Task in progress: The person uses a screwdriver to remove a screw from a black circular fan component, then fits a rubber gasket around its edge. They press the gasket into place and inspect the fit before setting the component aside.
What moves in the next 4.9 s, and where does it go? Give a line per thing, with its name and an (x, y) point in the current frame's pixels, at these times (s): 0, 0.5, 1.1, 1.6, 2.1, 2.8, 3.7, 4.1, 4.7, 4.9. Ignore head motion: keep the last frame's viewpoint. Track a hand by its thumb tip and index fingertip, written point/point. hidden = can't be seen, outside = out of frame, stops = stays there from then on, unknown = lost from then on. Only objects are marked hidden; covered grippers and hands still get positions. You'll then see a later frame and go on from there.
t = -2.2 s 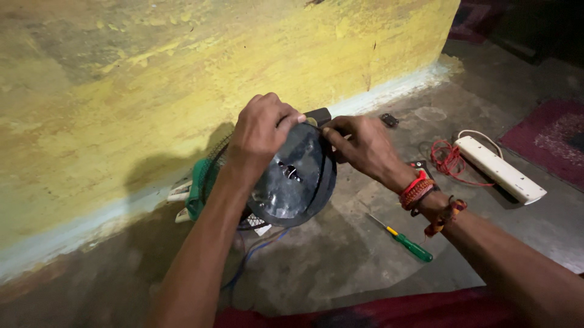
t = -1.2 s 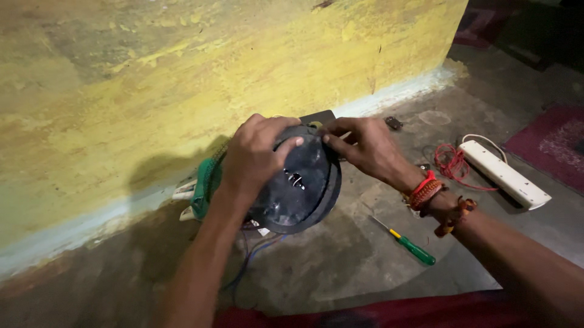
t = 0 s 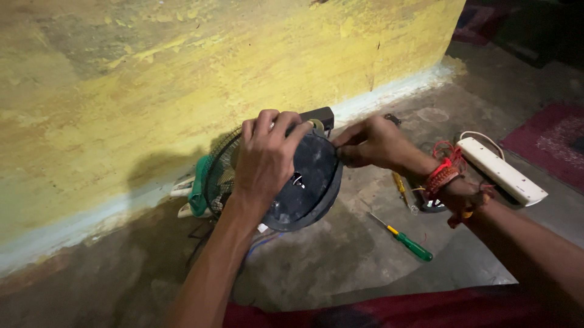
left hand: (285, 139)/(305, 126) (291, 137)/(312, 128) (305, 141)/(313, 125) (318, 152)/(315, 130) (323, 156)/(319, 134) (310, 155)/(324, 144) (317, 168)/(334, 163) (333, 183)/(335, 158) stops
right hand: (343, 152)/(336, 148) (340, 151)/(335, 146) (342, 153)/(341, 146) (337, 164)/(341, 151) (335, 170)/(340, 154) (343, 174)/(336, 173) (339, 187)/(342, 179) (344, 187)/(340, 180) (339, 183)/(336, 180) (336, 187)/(331, 183)

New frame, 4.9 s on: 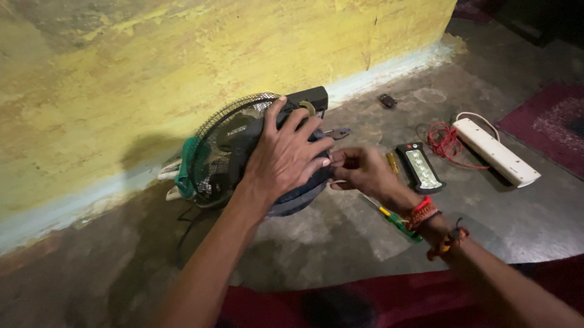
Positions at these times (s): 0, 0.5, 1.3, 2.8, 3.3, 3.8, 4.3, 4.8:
right hand: (330, 170)/(326, 166) (330, 179)/(335, 174) (338, 171)/(335, 171) (337, 174)/(331, 176) (339, 183)/(339, 188) (334, 175)/(327, 171) (336, 177)/(329, 178) (335, 172)/(330, 173)

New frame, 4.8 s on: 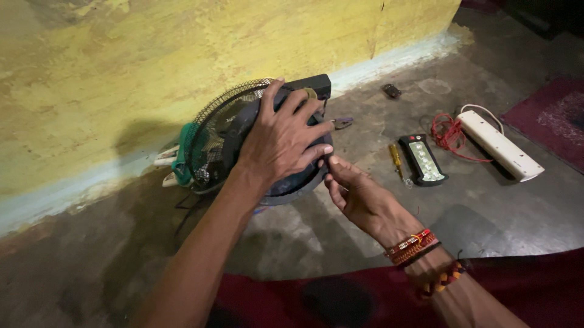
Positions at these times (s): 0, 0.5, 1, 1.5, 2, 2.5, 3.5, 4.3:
left hand: (330, 151)/(328, 126) (329, 152)/(327, 127) (329, 154)/(327, 128) (328, 148)/(327, 125) (326, 148)/(326, 126) (326, 149)/(330, 118) (238, 184)/(231, 181) (271, 199)/(266, 196)
right hand: (336, 162)/(331, 162) (341, 161)/(337, 164) (336, 165)/(330, 163) (331, 163)/(324, 163) (329, 163)/(323, 163) (325, 168)/(325, 172) stops

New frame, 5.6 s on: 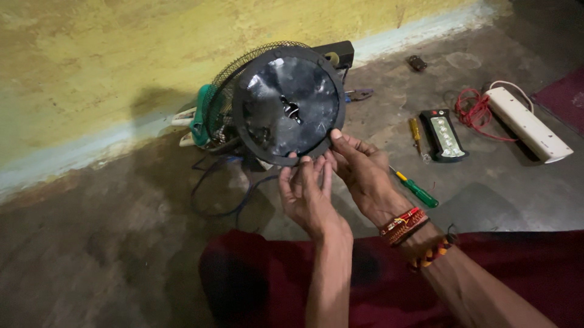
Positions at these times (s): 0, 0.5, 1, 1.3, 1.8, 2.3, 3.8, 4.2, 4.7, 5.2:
left hand: (308, 162)/(296, 157) (300, 165)/(301, 165) (301, 162)/(308, 158) (305, 164)/(312, 160) (309, 159)/(315, 158) (309, 160)/(314, 158) (300, 161)/(295, 158) (300, 160)/(291, 159) (285, 168)/(283, 164) (286, 161)/(283, 154)
right hand: (337, 136)/(337, 139) (338, 136)/(337, 138) (339, 135)/(337, 138) (339, 135)/(334, 138) (342, 139)/(332, 153) (339, 145)/(334, 146) (337, 144)/(335, 138) (333, 144)/(341, 135) (334, 141)/(342, 134) (318, 146)/(328, 144)

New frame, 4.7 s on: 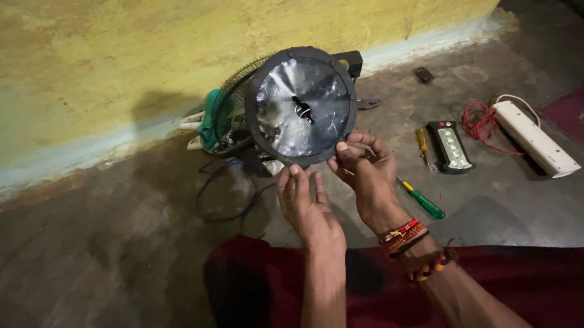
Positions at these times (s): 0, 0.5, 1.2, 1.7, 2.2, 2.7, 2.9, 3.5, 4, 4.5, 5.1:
black circular fan component with rubber rim gasket: (302, 108) (303, 106) (303, 103) (303, 104) (301, 108) (302, 110) (303, 110) (302, 114) (301, 115) (305, 119) (304, 122)
left hand: (294, 172)/(292, 168) (295, 166)/(291, 159) (284, 159)/(288, 150) (268, 150)/(265, 146) (302, 159)/(288, 160) (311, 163)/(304, 161) (312, 163)/(307, 163) (311, 166)/(306, 171) (310, 168)/(307, 174) (313, 170)/(315, 177) (313, 175)/(313, 182)
right hand: (342, 147)/(350, 141) (327, 152)/(336, 150) (321, 151)/(326, 150) (320, 150)/(324, 151) (325, 157)/(329, 153) (339, 151)/(337, 148) (338, 152)/(340, 147) (335, 153)/(344, 149) (334, 154)/(343, 151) (335, 157)/(344, 154) (335, 161)/(346, 158)

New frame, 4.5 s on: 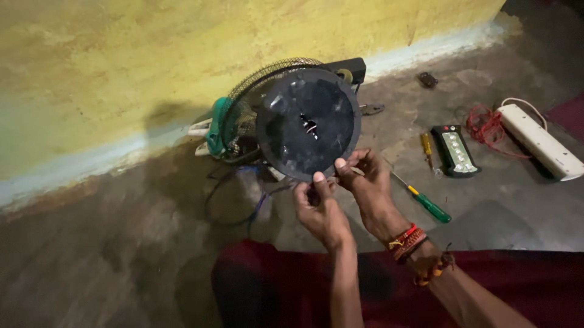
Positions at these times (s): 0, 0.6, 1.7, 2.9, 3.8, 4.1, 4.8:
black circular fan component with rubber rim gasket: (308, 126) (308, 128) (308, 136) (303, 133) (298, 137) (305, 137) (307, 134)
left hand: (317, 176)/(319, 183) (317, 180)/(317, 188) (313, 185)/(310, 187) (297, 185)/(299, 182) (290, 188)/(280, 186) (298, 187)/(294, 189) (310, 187)/(307, 185)
right hand: (339, 163)/(348, 160) (339, 166)/(350, 163) (336, 171)/(350, 167) (328, 175)/(341, 163) (324, 182)/(336, 171) (326, 178)/(338, 168) (334, 175)/(342, 165)

